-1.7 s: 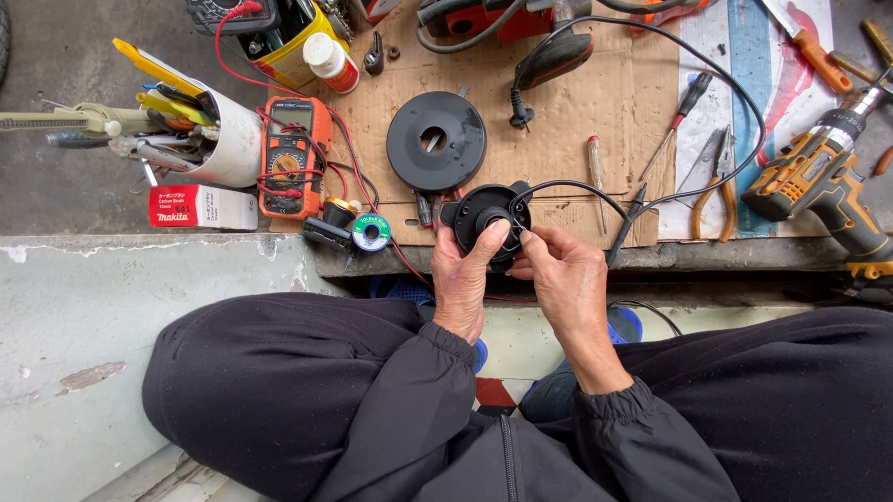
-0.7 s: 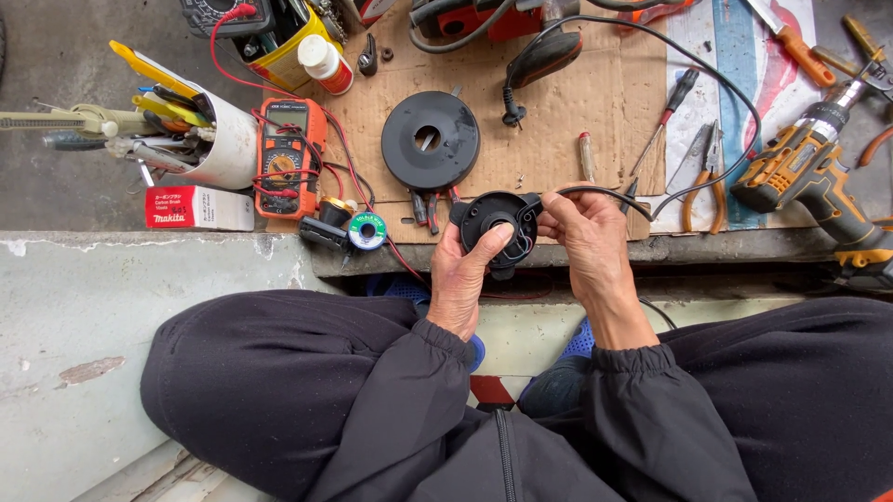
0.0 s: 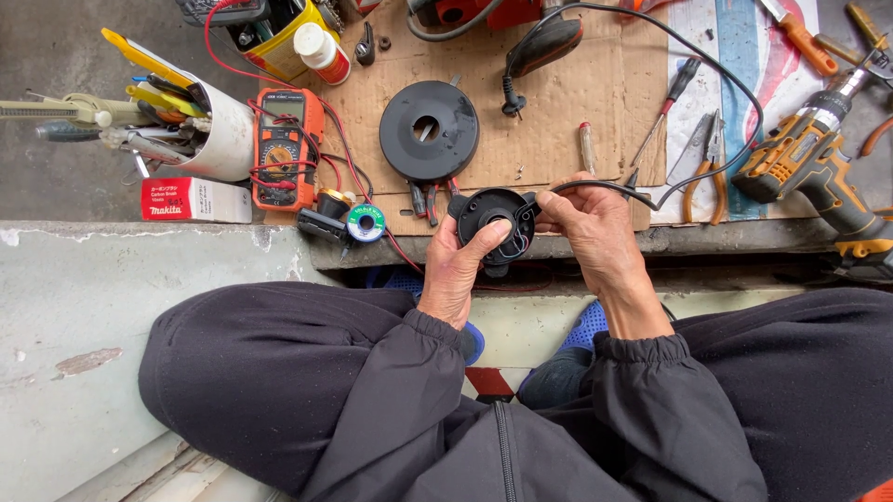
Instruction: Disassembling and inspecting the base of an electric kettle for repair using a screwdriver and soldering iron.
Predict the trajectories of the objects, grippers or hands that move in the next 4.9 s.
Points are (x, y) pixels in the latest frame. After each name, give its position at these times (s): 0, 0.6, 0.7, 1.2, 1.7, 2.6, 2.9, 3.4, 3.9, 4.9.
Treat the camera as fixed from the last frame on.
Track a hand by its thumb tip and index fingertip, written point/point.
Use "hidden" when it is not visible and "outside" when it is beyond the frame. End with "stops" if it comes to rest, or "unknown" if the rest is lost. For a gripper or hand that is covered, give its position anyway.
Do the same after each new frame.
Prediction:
left hand: (509, 225)/(488, 199) (509, 226)/(488, 203) (509, 223)/(489, 204) (506, 206)/(483, 197) (517, 218)/(485, 205) (511, 218)/(478, 211) (500, 214)/(473, 207) (504, 217)/(476, 203) stops
right hand: (538, 193)/(541, 192) (536, 192)/(544, 194) (534, 190)/(542, 190) (521, 236)/(531, 210) (530, 228)/(532, 225) (528, 223)/(536, 211) (523, 224)/(525, 211) (526, 230)/(529, 220) (527, 227)/(526, 223) (575, 199)/(568, 194)

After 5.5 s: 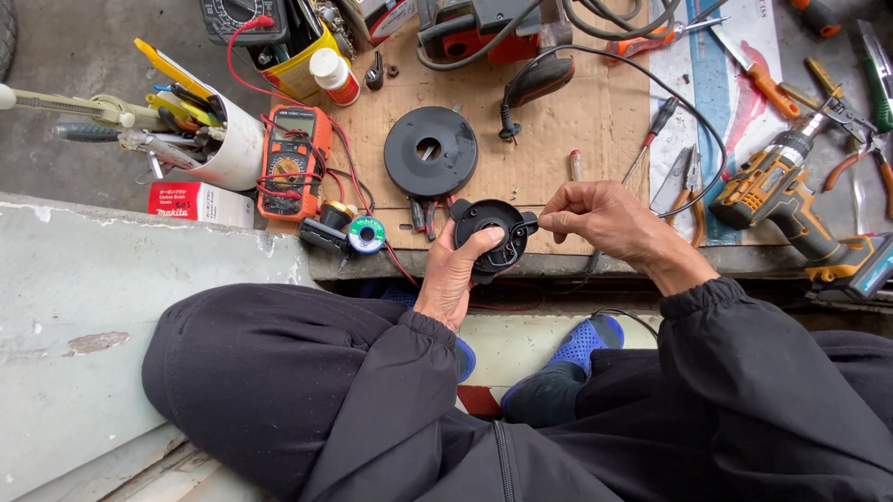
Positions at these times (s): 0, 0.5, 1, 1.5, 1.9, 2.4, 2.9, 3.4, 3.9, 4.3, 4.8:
round black kettle base cover: (430, 151) (430, 151) (430, 151) (430, 151) (430, 151) (430, 151) (430, 151) (427, 156) (430, 147) (736, 128) (704, 208)
left hand: (500, 230)/(484, 204) (501, 236)/(483, 209) (498, 229)/(478, 206) (508, 232)/(487, 202) (512, 232)/(491, 204) (515, 231)/(491, 207) (509, 231)/(494, 227) (498, 232)/(494, 223) (495, 224)/(492, 221) (510, 227)/(501, 214) (513, 231)/(507, 215)
right hand: (543, 221)/(538, 222) (540, 226)/(536, 232) (531, 220)/(527, 210) (521, 252)/(519, 252) (523, 248)/(523, 251) (527, 250)/(522, 254) (507, 172)/(508, 180) (418, 133)/(459, 107) (425, 137)/(464, 112) (711, 158)/(707, 143) (700, 224)/(700, 201)

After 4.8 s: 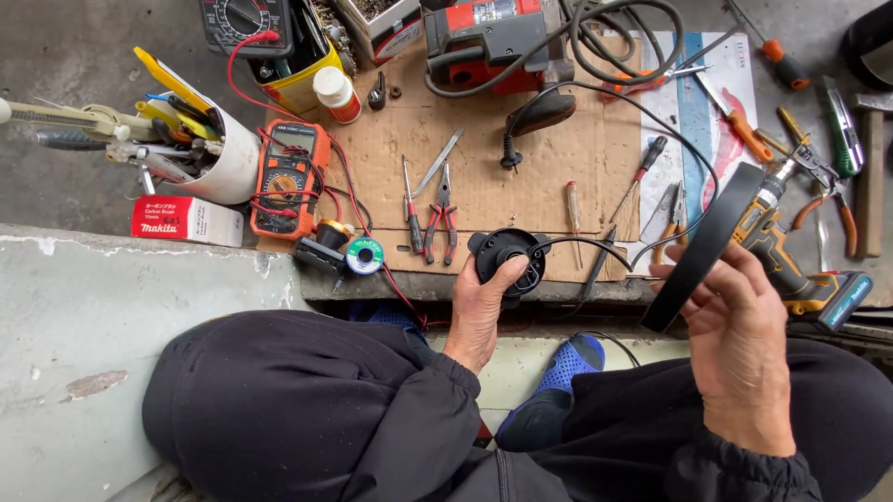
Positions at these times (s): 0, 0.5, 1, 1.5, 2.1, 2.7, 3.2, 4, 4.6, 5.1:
black kettle connector housing with power cord: (509, 261) (502, 258) (494, 255) (554, 276) (535, 263) (539, 263) (537, 261) (532, 265) stops
round black kettle base cover: (703, 248) (530, 286) (562, 268) (548, 273) (533, 266) (533, 264) (531, 261) (526, 262) stops
left hand: (520, 261)/(510, 243) (530, 267)/(514, 240) (529, 268)/(519, 242) (447, 245)/(510, 234) (439, 247)/(507, 234) (440, 243)/(514, 237) (460, 245)/(508, 231) (493, 263)/(506, 253) (492, 260)/(508, 250) (510, 262)/(505, 241)
right hand: (703, 266)/(700, 241) (545, 286)/(585, 259) (582, 269)/(614, 248) (569, 278)/(622, 248) (560, 269)/(598, 240) (490, 318)/(563, 227) (491, 318)/(567, 229) (488, 318)/(562, 232) stops

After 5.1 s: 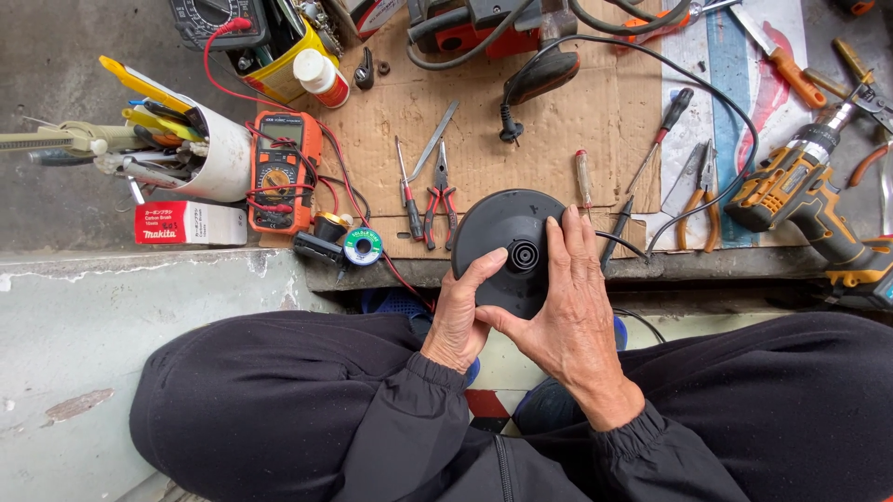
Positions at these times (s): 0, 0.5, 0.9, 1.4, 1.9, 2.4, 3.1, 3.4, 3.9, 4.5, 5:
black kettle connector housing with power cord: (523, 255) (521, 264) (498, 266) (525, 266) (540, 271) (543, 267) (544, 269) (544, 267) (542, 261) (551, 268) (546, 272)
round black kettle base cover: (516, 255) (523, 260) (523, 261) (535, 258) (543, 268) (540, 267) (540, 269) (539, 267) (538, 262) (541, 268) (540, 270)
left hand: (502, 254)/(500, 228) (499, 260)/(497, 229) (482, 259)/(479, 238) (505, 256)/(509, 235) (527, 262)/(524, 241) (530, 256)/(522, 238) (527, 259)/(522, 243) (525, 259)/(522, 244) (517, 260)/(519, 239) (490, 243)/(519, 232) (492, 256)/(530, 248)
right hand: (480, 313)/(553, 220) (641, 268)/(605, 261) (617, 245)/(588, 237) (614, 239)/(598, 227) (578, 243)/(577, 232) (573, 239)/(579, 229) (574, 239)/(577, 228) (574, 237)/(578, 225) (606, 300)/(630, 278) (493, 333)/(568, 231) (495, 334)/(567, 233)

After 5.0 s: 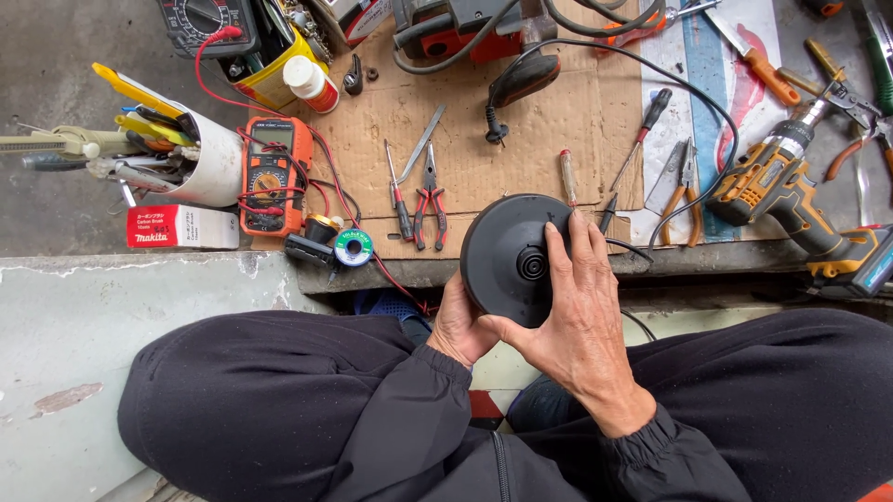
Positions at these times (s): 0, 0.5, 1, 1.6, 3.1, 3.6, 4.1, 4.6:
black kettle connector housing with power cord: (533, 265) (534, 257) (535, 254) (522, 246) stops
round black kettle base cover: (526, 261) (528, 256) (528, 256) (518, 247) stops
left hand: (480, 250)/(518, 243) (484, 251)/(521, 245) (483, 252)/(522, 245) (481, 251)/(508, 237) (478, 246)/(504, 236) (480, 244)/(507, 233) (452, 228)/(502, 222) (432, 224)/(500, 220)
right hand: (484, 325)/(550, 224) (488, 315)/(554, 220) (489, 313)/(555, 221) (520, 314)/(570, 245) (565, 274)/(564, 279) stops

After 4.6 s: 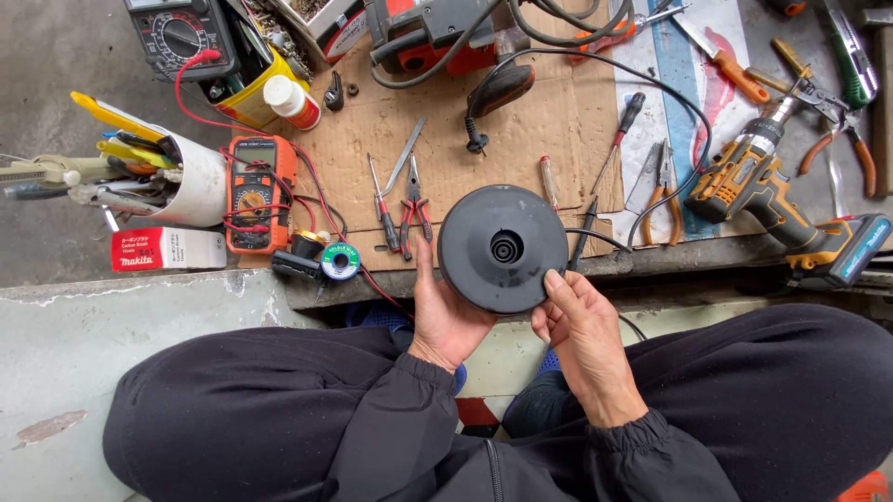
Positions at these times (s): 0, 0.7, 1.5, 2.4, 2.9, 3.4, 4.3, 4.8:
black kettle connector housing with power cord: (505, 248) (503, 245) (502, 244) (501, 245) (525, 248) (505, 244) stops
round black kettle base cover: (502, 248) (586, 229) (581, 230) (577, 233) (508, 250) stops
left hand: (416, 235)/(483, 227) (441, 231)/(496, 226) (502, 271)/(502, 233) (457, 241)/(495, 224) (439, 237)/(498, 230) (416, 238)/(476, 227) (479, 245)/(486, 233) (481, 243)/(482, 236)
right hand: (549, 274)/(545, 282) (587, 281)/(564, 270) (581, 284)/(556, 269) (565, 293)/(551, 275) (558, 269)/(532, 284) (556, 269)/(538, 274) (557, 267)/(541, 268) (554, 254)/(551, 251)

